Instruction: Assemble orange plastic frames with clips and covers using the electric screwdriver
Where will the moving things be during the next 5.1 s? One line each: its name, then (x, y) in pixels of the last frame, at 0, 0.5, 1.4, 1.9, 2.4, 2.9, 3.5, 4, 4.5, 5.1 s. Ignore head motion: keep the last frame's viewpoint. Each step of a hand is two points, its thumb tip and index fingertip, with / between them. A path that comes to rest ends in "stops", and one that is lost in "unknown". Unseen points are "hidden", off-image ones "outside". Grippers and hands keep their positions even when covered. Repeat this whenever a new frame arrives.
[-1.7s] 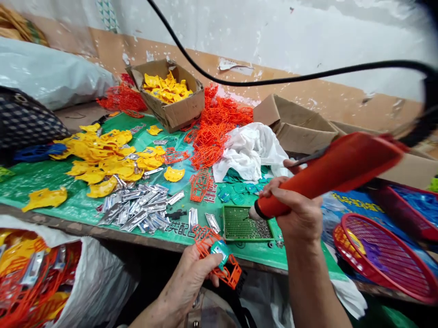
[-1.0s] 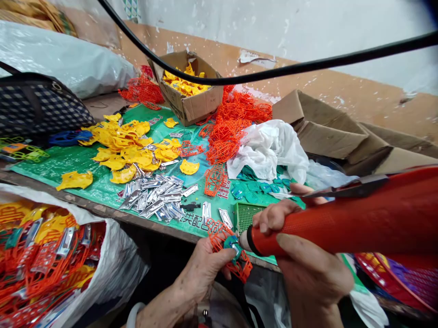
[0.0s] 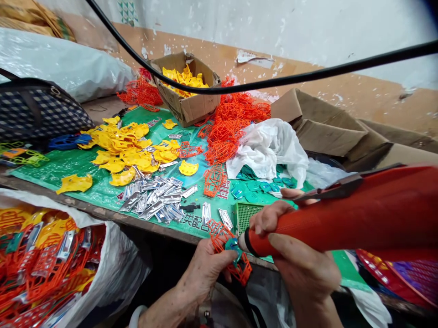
red electric screwdriver: (346, 219) (350, 221) (327, 177) (325, 179) (322, 178) (333, 175) (398, 223) (382, 220) (373, 222) (374, 227)
left hand: (240, 253)/(242, 256) (241, 254)/(241, 259) (240, 244)/(238, 244) (238, 246)/(235, 237) (240, 248)/(239, 238) (240, 249)/(239, 239) stops
right hand: (269, 232)/(289, 195) (267, 233)/(286, 198) (284, 182)/(289, 183) (283, 184)/(287, 184) (281, 183)/(287, 183) (290, 181)/(295, 181) (309, 237)/(331, 192) (301, 234)/(319, 197) (291, 235)/(308, 198) (290, 237)/(308, 199)

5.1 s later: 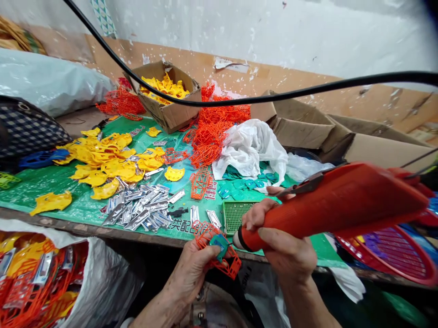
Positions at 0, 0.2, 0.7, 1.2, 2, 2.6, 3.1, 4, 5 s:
red electric screwdriver: (322, 208) (336, 187) (298, 167) (294, 168) (294, 168) (319, 210) (315, 215) (324, 236) (318, 263)
orange plastic frame with teal cover: (218, 249) (221, 253) (221, 252) (221, 250) (220, 249) (220, 248) (220, 247) (218, 249) (204, 318)
left hand: (225, 248)/(226, 240) (227, 248)/(230, 242) (227, 246)/(230, 239) (227, 246)/(230, 242) (226, 246)/(227, 237) (226, 246)/(227, 236) (227, 244)/(228, 237) (228, 245)/(231, 240) outside/(210, 299)
right hand: (260, 227)/(275, 191) (275, 197)/(292, 171) (264, 176)/(268, 177) (262, 177)/(265, 177) (262, 177)/(266, 176) (272, 231)/(286, 193) (268, 239)/(273, 197) (247, 249)/(258, 217) (259, 260)/(273, 235)

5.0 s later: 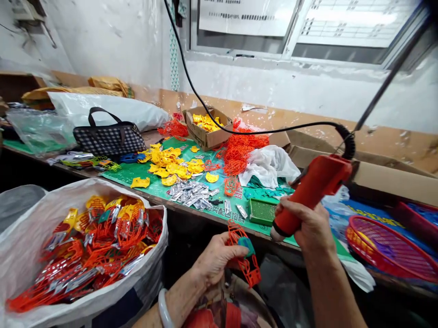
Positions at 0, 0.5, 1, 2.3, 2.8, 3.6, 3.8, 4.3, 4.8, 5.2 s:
red electric screwdriver: (309, 194) (332, 194) (329, 178) (291, 147) (290, 140) stops
orange plastic frame with teal cover: (244, 251) (248, 268) (260, 250) hidden (221, 207) (234, 207) (236, 208) (232, 208) (235, 206) (233, 211)
silver clip: (241, 210) (241, 210) (241, 210) (241, 210) (240, 210) (244, 203) (241, 201) (251, 201) (250, 199) (242, 208)
left hand: (249, 254)/(247, 245) (254, 267)/(248, 256) (266, 243)/(260, 238) unknown
right hand: (282, 201)/(289, 197) (292, 188)/(301, 184) (287, 181)/(292, 178) (262, 166)/(266, 164) (243, 210)/(243, 210) (238, 206)/(240, 205) (237, 203)/(243, 203) (247, 201)/(250, 204) (244, 202)/(243, 195) (240, 209)/(236, 199)

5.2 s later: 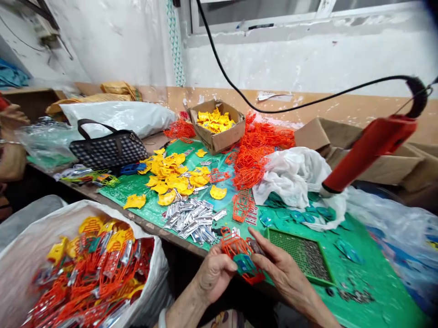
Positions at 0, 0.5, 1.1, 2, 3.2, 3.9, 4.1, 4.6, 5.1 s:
orange plastic frame with teal cover: (241, 258) (240, 250) (240, 260) (242, 241) (249, 249) (253, 249) (254, 253) stops
left hand: (237, 269)/(247, 247) (238, 263)/(241, 228) (241, 261)/(246, 260) (243, 247)/(254, 243) (242, 273)/(259, 267) (240, 270)/(251, 262) (240, 270)/(251, 270) (239, 273)/(250, 271) (239, 276)/(249, 278)
right hand: (252, 254)/(246, 231) (251, 245)/(247, 227) (247, 254)/(238, 239) (250, 252)/(246, 256) (268, 270)/(265, 271) (267, 271)/(260, 268) (268, 276)/(260, 269) (268, 278)/(260, 271) (266, 279)/(259, 273)

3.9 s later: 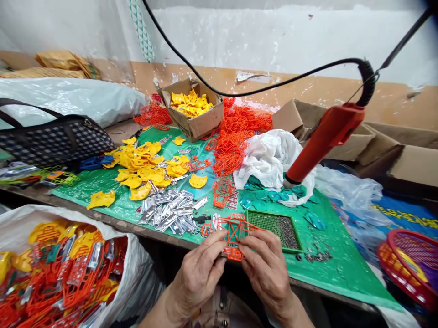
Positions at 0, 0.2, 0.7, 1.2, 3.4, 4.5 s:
red electric screwdriver: (322, 144) (322, 144) (322, 144) (322, 144) (322, 144) (314, 170)
orange plastic frame with teal cover: (231, 235) (233, 239) (233, 239) (233, 241) (224, 258) (232, 238)
silver clip: hidden hidden hidden hidden (225, 252) (231, 236)
left hand: (219, 257)/(229, 248) (218, 258)/(229, 256) (218, 260)/(227, 257) (218, 264)/(227, 264) (226, 258)/(231, 260) (237, 236)/(239, 247)
right hand: (245, 254)/(238, 252) (246, 258)/(238, 253) (246, 259)/(238, 255) (244, 261)/(237, 257) (352, 193)/(377, 182) (277, 181)/(290, 168)

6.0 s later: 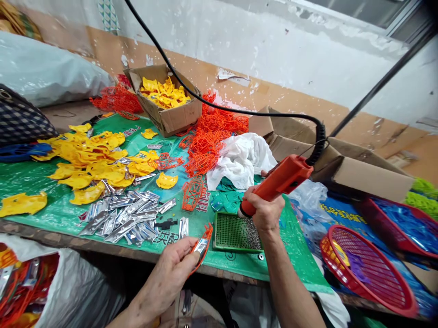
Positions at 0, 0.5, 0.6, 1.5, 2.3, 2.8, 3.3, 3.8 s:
red electric screwdriver: (275, 184) (317, 207) (311, 220) (289, 221) (309, 212) (271, 205) stops
orange plastic frame with teal cover: (201, 249) (204, 257) (203, 258) (204, 259) (195, 244) (194, 251) stops
silver clip: (201, 246) (203, 257) (203, 258) (202, 260) (194, 240) stops
left hand: (206, 248)/(209, 259) (208, 259)/(213, 265) (209, 261)/(213, 270) (207, 267)/(208, 275) (202, 246)/(206, 249) (198, 242)/(201, 240) (200, 239)/(197, 241) (198, 240)/(195, 242)
right hand: (246, 192)/(252, 191) (263, 220)/(279, 186) (253, 233)/(271, 186) (225, 241)/(246, 190) (243, 220)/(258, 200) (233, 216)/(239, 213) (230, 218)/(236, 217) (230, 217)/(235, 217)

